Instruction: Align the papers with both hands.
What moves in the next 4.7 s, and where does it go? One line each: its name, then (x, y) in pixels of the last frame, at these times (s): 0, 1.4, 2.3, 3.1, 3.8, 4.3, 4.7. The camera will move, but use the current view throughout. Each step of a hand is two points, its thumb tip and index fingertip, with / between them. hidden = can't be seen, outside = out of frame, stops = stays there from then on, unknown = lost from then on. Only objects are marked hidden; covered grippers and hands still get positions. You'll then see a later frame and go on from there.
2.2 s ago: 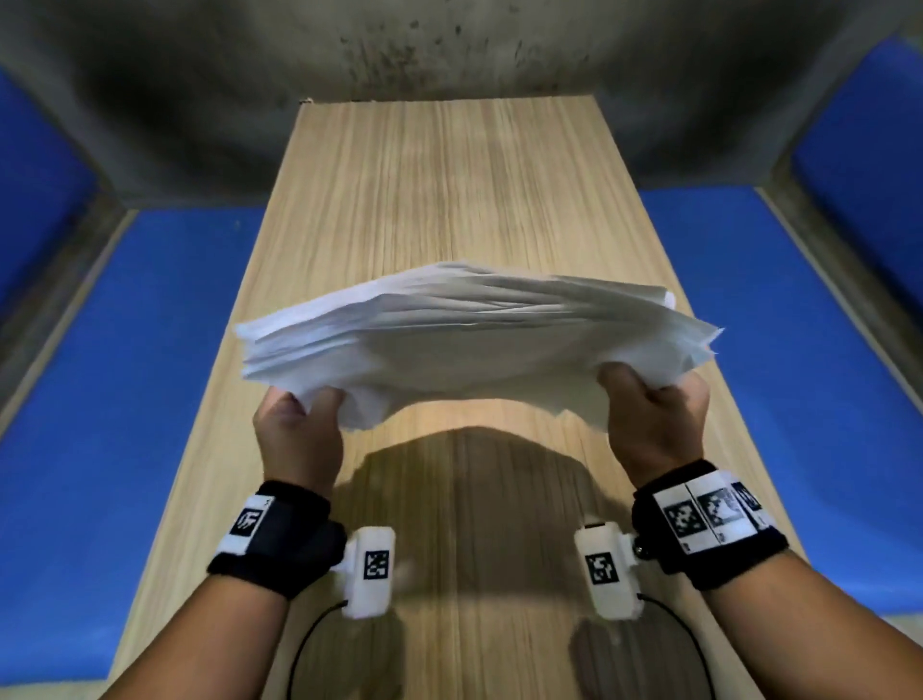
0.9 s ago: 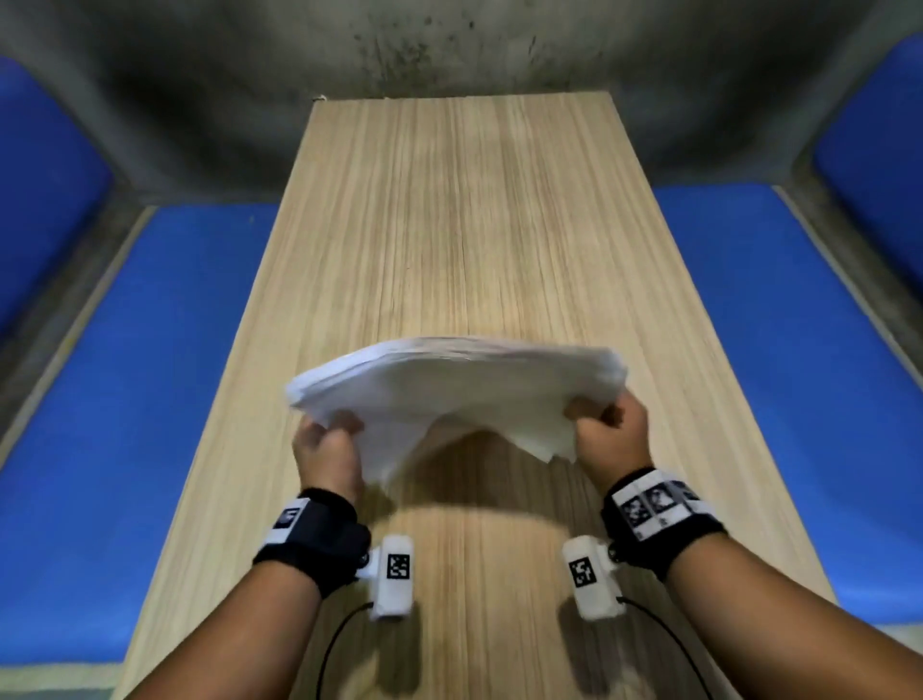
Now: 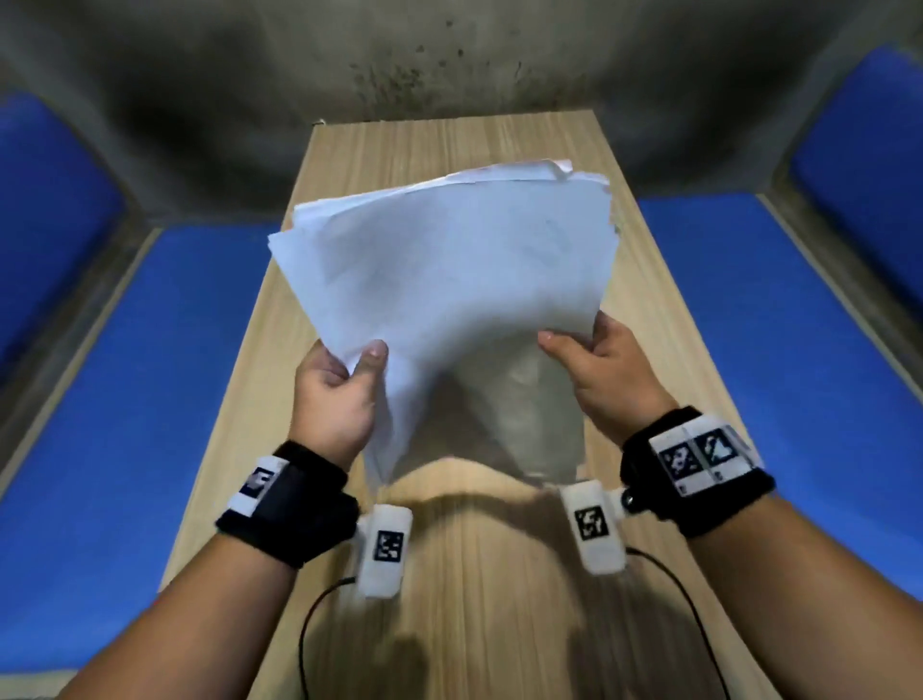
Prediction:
stack of white papers: (461, 315) (467, 363) (428, 412) (458, 339) (461, 354) (466, 345) (464, 388)
left hand: (378, 343)/(381, 321) (386, 373)/(381, 346) (400, 448)/(400, 443) (356, 395)/(355, 395) (342, 388)/(333, 373) (335, 384)/(328, 385) (343, 398)/(350, 386)
right hand: (545, 337)/(537, 321) (549, 377)/(544, 353) (509, 459)/(499, 440) (586, 372)/(582, 380) (579, 362)/(581, 351) (604, 343)/(592, 341) (588, 370)/(575, 361)

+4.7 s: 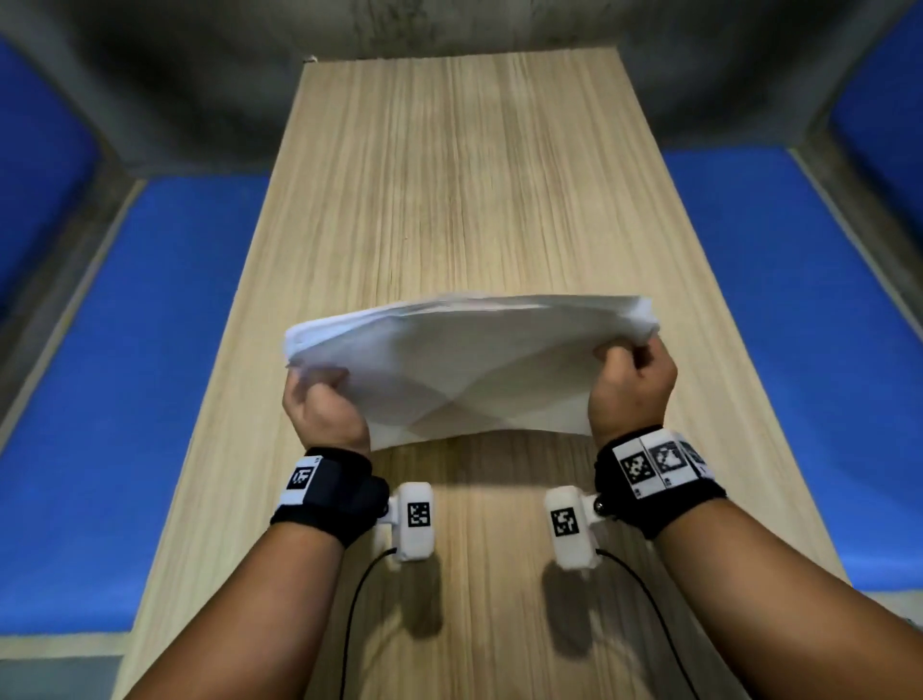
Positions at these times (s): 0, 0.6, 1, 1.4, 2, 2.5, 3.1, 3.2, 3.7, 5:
stack of white papers: (473, 367) (469, 354) (478, 387) (481, 313) (519, 317) (498, 326) (465, 349) (469, 348) (472, 356) (416, 343)
left hand: (338, 376)/(345, 363) (337, 345)/(271, 294) (441, 364)/(448, 346) (375, 320)/(373, 284) (443, 472)/(442, 470) (403, 347)/(403, 317) (391, 373)/(376, 347) (388, 358)/(379, 336) (366, 356)/(359, 329) (319, 334)/(304, 306)
right hand: (613, 348)/(600, 337) (593, 309)/(574, 297) (523, 283)/(556, 286) (601, 286)/(583, 265) (651, 253)/(646, 213) (603, 265)/(587, 246) (558, 360)/(554, 345) (560, 356)/(555, 342) (574, 337)/(567, 330) (545, 341)/(555, 339)

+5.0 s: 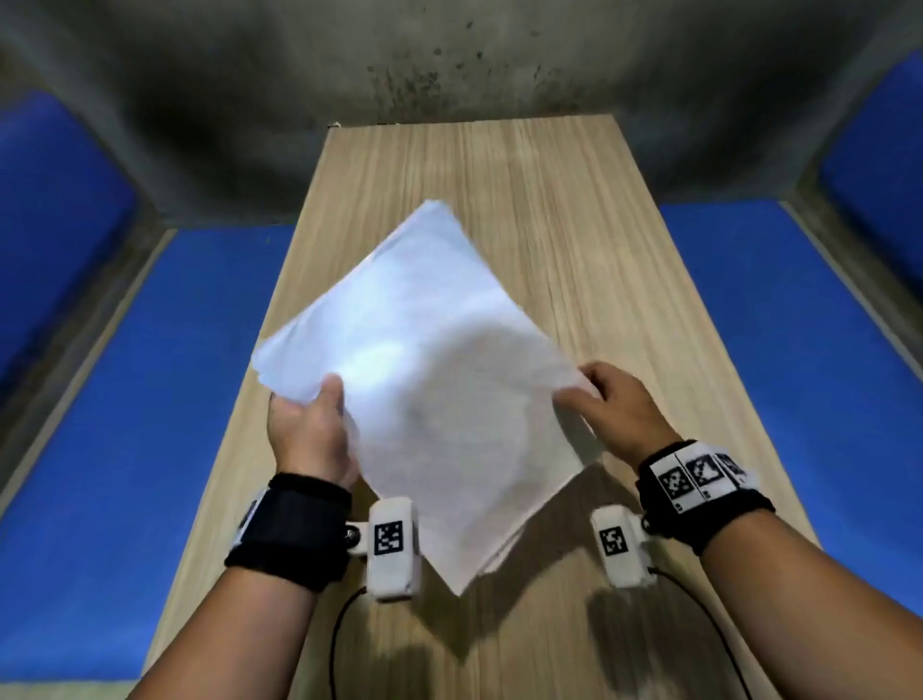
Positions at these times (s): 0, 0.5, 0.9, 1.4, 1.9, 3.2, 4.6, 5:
stack of white papers: (430, 390) (481, 504) (475, 360) (479, 415) (474, 415) (480, 360) (509, 273) (487, 373)
left hand: (341, 381)/(327, 354) (369, 532)/(367, 532) (350, 408)/(354, 390) (369, 420)/(371, 416) (359, 437)/(360, 414) (332, 324)/(290, 275) (402, 355)/(407, 336) (403, 401)/(412, 390)
right hand: (552, 389)/(561, 386) (570, 494)/(551, 478) (596, 396)/(595, 373) (597, 412)/(583, 397) (588, 418)/(577, 390) (575, 369)/(553, 343) (592, 349)/(576, 343) (562, 392)/(561, 369)

